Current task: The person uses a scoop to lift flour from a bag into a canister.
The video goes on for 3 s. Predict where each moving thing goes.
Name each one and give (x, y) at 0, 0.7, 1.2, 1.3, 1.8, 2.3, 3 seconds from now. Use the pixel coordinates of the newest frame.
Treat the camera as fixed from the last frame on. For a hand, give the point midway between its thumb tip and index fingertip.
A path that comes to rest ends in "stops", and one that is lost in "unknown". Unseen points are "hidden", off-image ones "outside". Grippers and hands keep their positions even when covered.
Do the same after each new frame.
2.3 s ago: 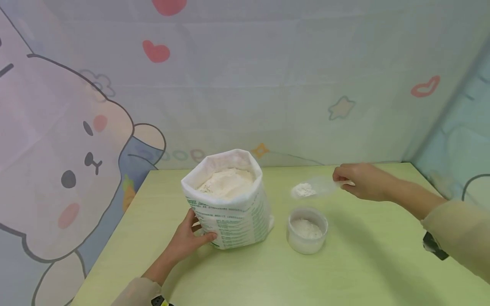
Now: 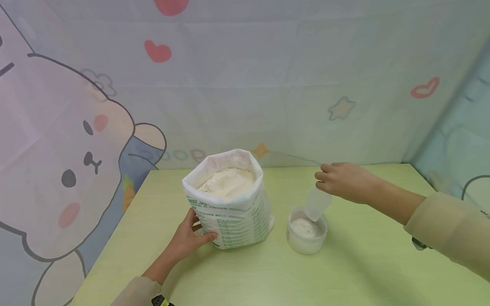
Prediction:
translucent plastic scoop: (318, 202) (317, 200) (317, 203) (316, 205) (313, 201) (307, 187) (296, 154)
right hand: (325, 182) (328, 180) (334, 194) (334, 197) (328, 196) (321, 184) (313, 153)

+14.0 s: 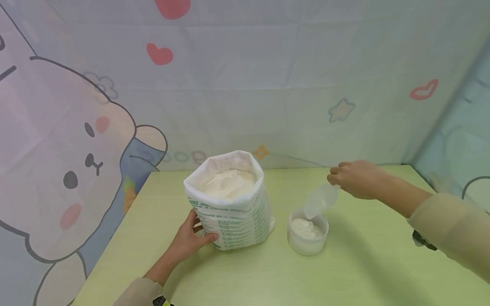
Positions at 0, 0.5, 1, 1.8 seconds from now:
translucent plastic scoop: (322, 200) (319, 203) (316, 197) (301, 158)
right hand: (333, 185) (335, 194) (333, 191) (319, 159)

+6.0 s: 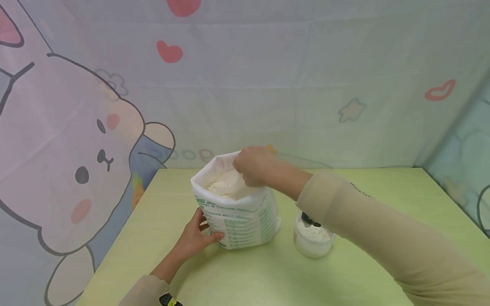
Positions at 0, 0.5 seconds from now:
right hand: (246, 172) (253, 164)

